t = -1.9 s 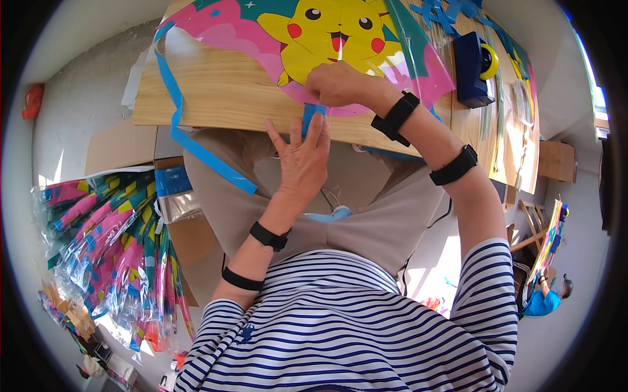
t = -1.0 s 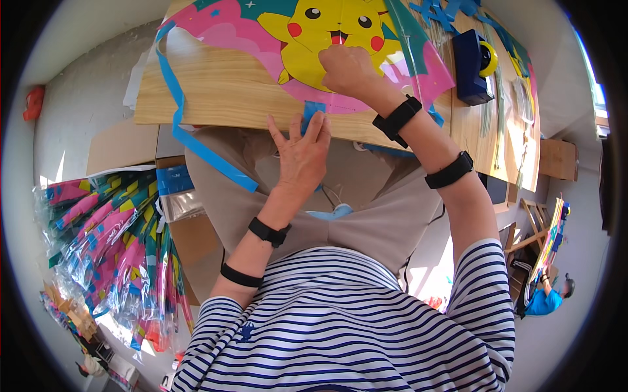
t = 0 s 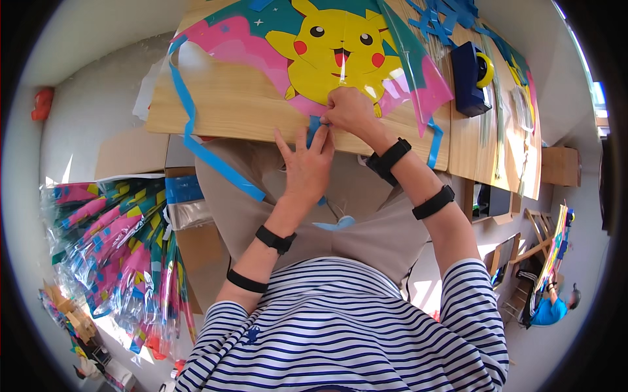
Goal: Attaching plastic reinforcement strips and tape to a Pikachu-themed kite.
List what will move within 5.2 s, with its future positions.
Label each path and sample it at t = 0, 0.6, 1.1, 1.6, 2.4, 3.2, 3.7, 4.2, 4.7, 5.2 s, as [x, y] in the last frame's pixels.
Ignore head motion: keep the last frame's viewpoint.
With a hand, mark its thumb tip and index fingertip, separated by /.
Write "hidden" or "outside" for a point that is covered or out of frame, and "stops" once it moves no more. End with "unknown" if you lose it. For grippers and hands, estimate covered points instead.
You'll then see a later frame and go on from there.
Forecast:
blue plastic tail strip: hidden outside outside outside [301, 178] [358, 191] [367, 200] [360, 185] [353, 182] [350, 183]
left hand: [319, 156]/[328, 133] [323, 165]/[331, 142] [265, 183]/[267, 168] [270, 182]/[270, 169] [282, 134]/[292, 130] [366, 170]/[361, 167] [331, 184]/[323, 175] [355, 156]/[350, 143] [347, 166]/[354, 144] [341, 163]/[348, 139]
right hand: [325, 114]/[335, 109] [324, 120]/[334, 114] [322, 67]/[326, 54] [289, 1]/outside [337, 207]/[335, 194] [355, 188]/[359, 180] [389, 175]/[385, 174] [356, 175]/[351, 176] [342, 167]/[340, 172] [340, 168]/[338, 172]

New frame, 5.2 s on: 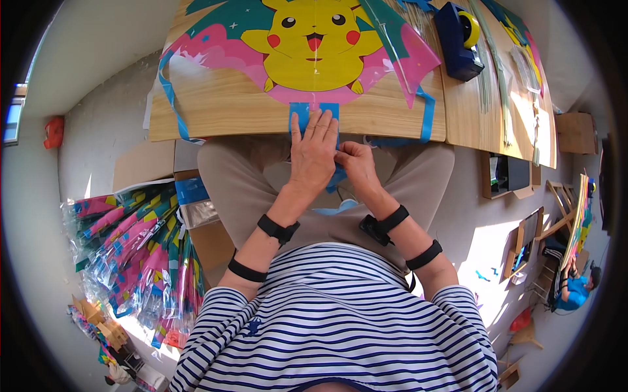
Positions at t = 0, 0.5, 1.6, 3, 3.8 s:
right hand: [333, 151]/[332, 156] [332, 152]/[331, 157] [335, 161]/[339, 159] [478, 65]/[474, 65] [480, 78]/[473, 79]

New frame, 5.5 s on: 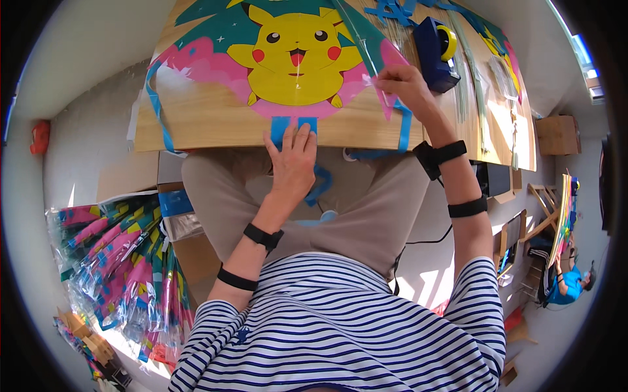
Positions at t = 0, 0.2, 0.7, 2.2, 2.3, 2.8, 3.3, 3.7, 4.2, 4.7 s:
blue plastic tail strip: [323, 178] [320, 178] [309, 126] stops
piece of clear tape: [374, 84] [320, 101] [298, 109] stops
right hand: [382, 81]/[383, 82] [327, 100]/[330, 95] [312, 106]/[311, 105] [308, 106]/[308, 107] [308, 106]/[307, 107] [308, 106]/[307, 106] [309, 108]/[307, 102] [305, 90]/[307, 80] [306, 103]/[308, 95] [304, 110]/[311, 103]

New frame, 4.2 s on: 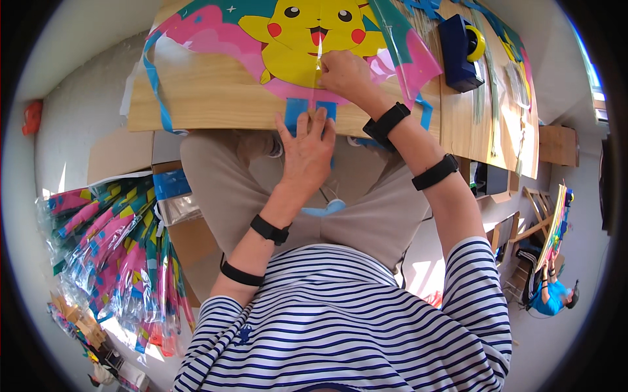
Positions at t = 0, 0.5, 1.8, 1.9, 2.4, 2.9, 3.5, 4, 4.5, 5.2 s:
blue plastic tail strip: [328, 110] [327, 110] [338, 164] [342, 161] [343, 156] [344, 157] [343, 156] [342, 156] [341, 160] [339, 167]
piece of clear tape: hidden hidden [464, 68] [473, 75] [472, 72] [465, 76] [460, 89] [462, 79] [461, 81] [435, 82]
right hand: [323, 85]/[325, 77] [319, 93]/[328, 85] [451, 66]/[455, 70] [475, 76]/[474, 80] [476, 65]/[471, 69] [473, 75]/[469, 73] [469, 96]/[463, 96] [464, 82]/[461, 81] [462, 83]/[461, 82] [434, 83]/[434, 84]

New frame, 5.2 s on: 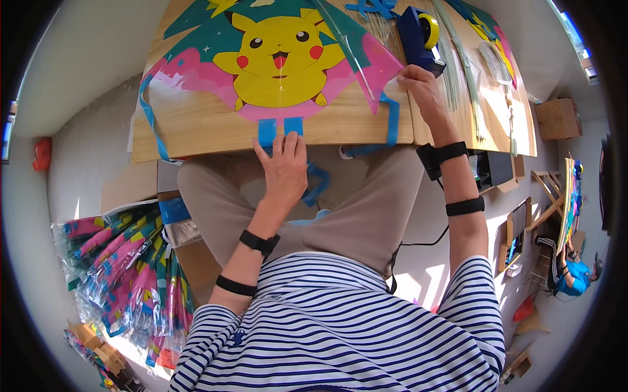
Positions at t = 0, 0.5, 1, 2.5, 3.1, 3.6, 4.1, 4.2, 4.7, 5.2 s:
blue plastic tail strip: [318, 176] [285, 125] [279, 122] [280, 120] [280, 121] [280, 122] [283, 124] [283, 125] [298, 183] [285, 179]
piece of clear tape: [399, 78] [297, 110] [293, 115] [295, 117] [296, 116] [296, 112] [299, 113] [299, 114] hidden hidden
left hand: [303, 165]/[301, 139] [305, 164]/[302, 139] [306, 162]/[302, 140] [308, 166]/[305, 143] [307, 167]/[305, 145] [305, 163]/[305, 145] [306, 168]/[304, 141] [307, 167]/[305, 141] [305, 169]/[303, 139] [269, 144]/[263, 121]
right hand: [398, 80]/[399, 81] [306, 108]/[306, 107] [302, 109]/[303, 112] [302, 109]/[299, 111] [305, 105]/[305, 105] [303, 99]/[305, 95] [303, 103]/[306, 101] [304, 106]/[306, 104] [298, 108]/[298, 103] [299, 134]/[302, 103]

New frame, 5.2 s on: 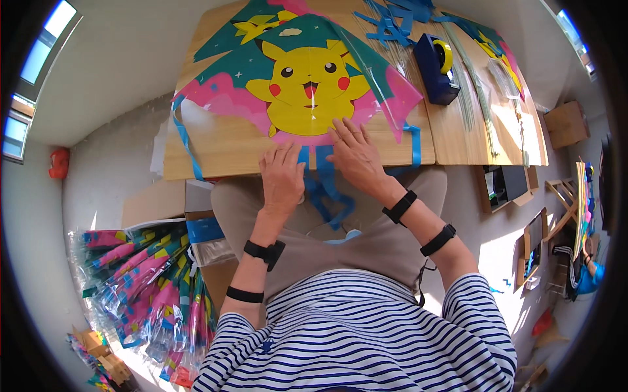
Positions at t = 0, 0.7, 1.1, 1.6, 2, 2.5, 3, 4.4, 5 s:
Pikachu plastic kite: [309, 82] [309, 82] [316, 116] [324, 143] [323, 144] [309, 151] [252, 169] [311, 213] [322, 176]
left hand: [304, 168]/[298, 146] [299, 176]/[295, 156] [306, 185]/[302, 162] [320, 216]/[317, 186] [323, 218]/[319, 191] [271, 166]/[249, 135] [122, 59]/outside [130, 102]/[91, 63] [62, 45]/[95, 42]
right hand: [331, 158]/[333, 129] [335, 189]/[334, 160] [353, 167]/[360, 160] [326, 104]/[332, 102] [326, 102]/[330, 98] [305, 107]/[311, 107] [314, 183]/[322, 176] [355, 188]/[374, 185] [375, 121]/[396, 135]

